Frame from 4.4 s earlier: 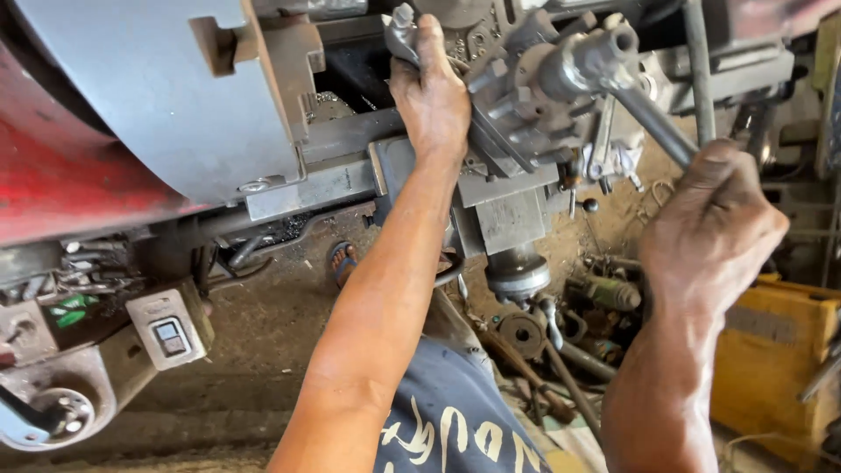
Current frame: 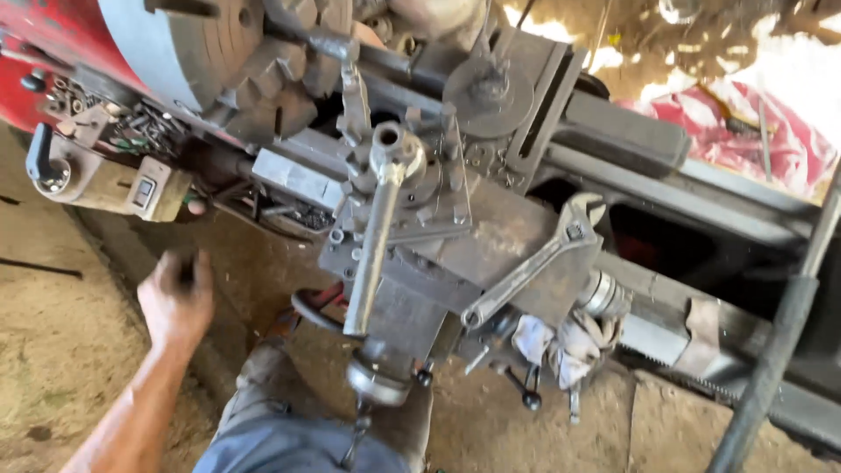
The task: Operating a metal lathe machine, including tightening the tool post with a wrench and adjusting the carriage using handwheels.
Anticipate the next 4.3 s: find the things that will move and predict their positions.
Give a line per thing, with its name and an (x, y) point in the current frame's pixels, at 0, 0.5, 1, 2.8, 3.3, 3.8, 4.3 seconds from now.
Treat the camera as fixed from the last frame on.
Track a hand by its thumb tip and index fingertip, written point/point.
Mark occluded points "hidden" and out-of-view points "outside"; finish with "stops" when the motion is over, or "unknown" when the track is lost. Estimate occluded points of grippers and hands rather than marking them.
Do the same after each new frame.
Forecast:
short steel pipe: hidden (518, 375) (412, 338) (332, 258) outside outside outside
tool post clamping handle: (376, 236) (376, 236) (376, 236) (376, 236) (376, 236) (278, 156) (239, 152)
left hand: (207, 256)/(207, 265) (85, 176)/(124, 152) outside/(12, 191) (119, 214)/(131, 209) (368, 54)/(353, 52) (189, 123)/(203, 169) (380, 289)/(374, 287)

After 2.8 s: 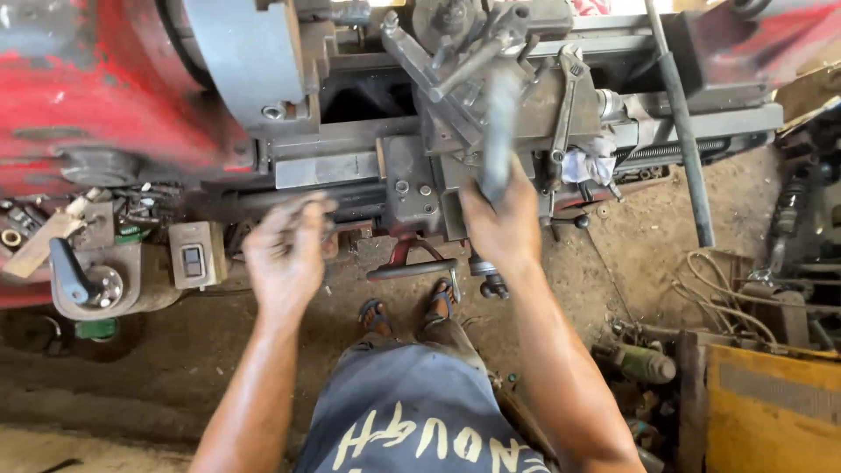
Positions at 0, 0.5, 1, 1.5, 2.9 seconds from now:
adjustable wrench: (566, 116) (566, 116) (566, 116) (566, 116) outside
short steel pipe: (498, 131) (737, 247) (728, 124) (733, 82) hidden
tool post clamping handle: (470, 66) (470, 66) (464, 56) (457, 54) (457, 54)
left hand: (318, 201)/(324, 192) (376, 10)/(363, 13) (405, 56)/(403, 102) (500, 166)/(488, 175) (388, 10)/outside
right hand: (469, 182)/(480, 173) (725, 240)/(698, 255) (731, 120)/(734, 106) (765, 66)/(769, 72) outside

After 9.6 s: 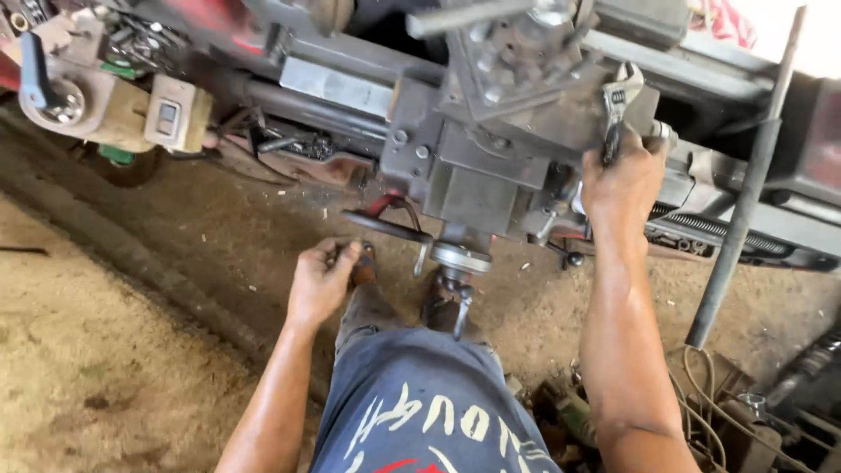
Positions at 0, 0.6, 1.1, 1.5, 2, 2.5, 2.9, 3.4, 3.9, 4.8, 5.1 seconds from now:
adjustable wrench: (614, 125) (600, 151) stops
blue switch lever: (34, 71) (34, 71) (17, 78) outside (24, 86) stops
left hand: (354, 247)/(357, 249) (247, 216)/(255, 219) (15, 51)/(3, 68) (46, 81)/(8, 68) (188, 129)/(165, 117) (346, 227)/(342, 211) (380, 258)/(368, 256) (382, 226)/(364, 211) (377, 227)/(361, 207) (384, 239)/(388, 208) (369, 238)/(374, 217)
right hand: (597, 156)/(619, 146) (512, 261)/(533, 247) (449, 279)/(476, 274) (457, 279)/(479, 272) (462, 279)/(485, 268) (489, 286)/(513, 271) (497, 302)/(511, 298) (472, 286)/(482, 285) (471, 281)/(455, 304) (462, 278)/(452, 310) (461, 278)/(451, 310)

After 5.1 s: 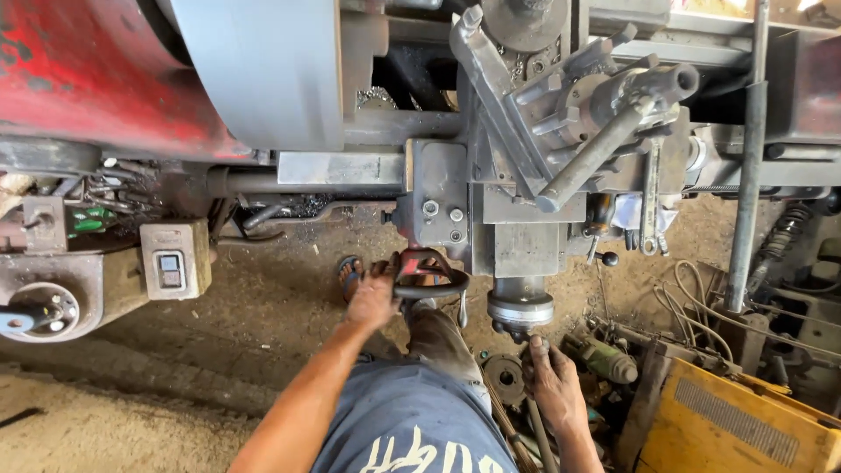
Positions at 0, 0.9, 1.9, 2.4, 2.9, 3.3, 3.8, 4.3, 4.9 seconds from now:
left hand: (399, 293)/(396, 269) (419, 299)/(419, 292) (362, 278)/(373, 294) (364, 274)/(373, 295) (370, 282)/(367, 284) (405, 303)/(358, 272) (390, 288)/(367, 276) (406, 311)/(357, 287) (370, 276)/(395, 284)
right hand: (535, 337)/(534, 370) (534, 339)/(533, 371) (527, 340)/(526, 346) (514, 359)/(512, 375) (532, 342)/(530, 359) (532, 351)/(541, 374) (533, 350)/(543, 371) (531, 353)/(541, 344) (530, 344)/(535, 336)

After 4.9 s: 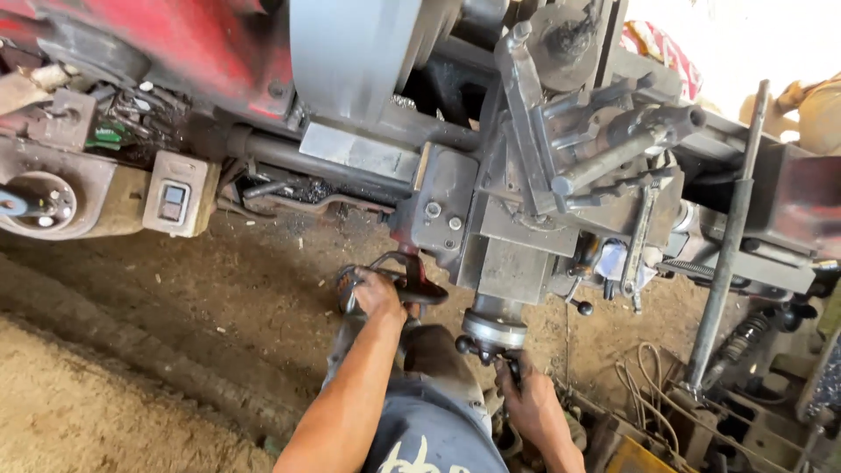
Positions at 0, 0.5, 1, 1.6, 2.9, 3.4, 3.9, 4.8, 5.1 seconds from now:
left hand: (360, 269)/(381, 284) (389, 311)/(380, 293) (368, 283)/(377, 289) (371, 292)/(373, 286) (376, 314)/(366, 291) (375, 313)/(370, 295) (361, 272)/(363, 274) stops
right hand: (503, 367)/(508, 363) (505, 367)/(510, 372) (503, 366)/(505, 375) (458, 358)/(457, 382) (446, 372)/(448, 371) (444, 358)/(452, 382) stops

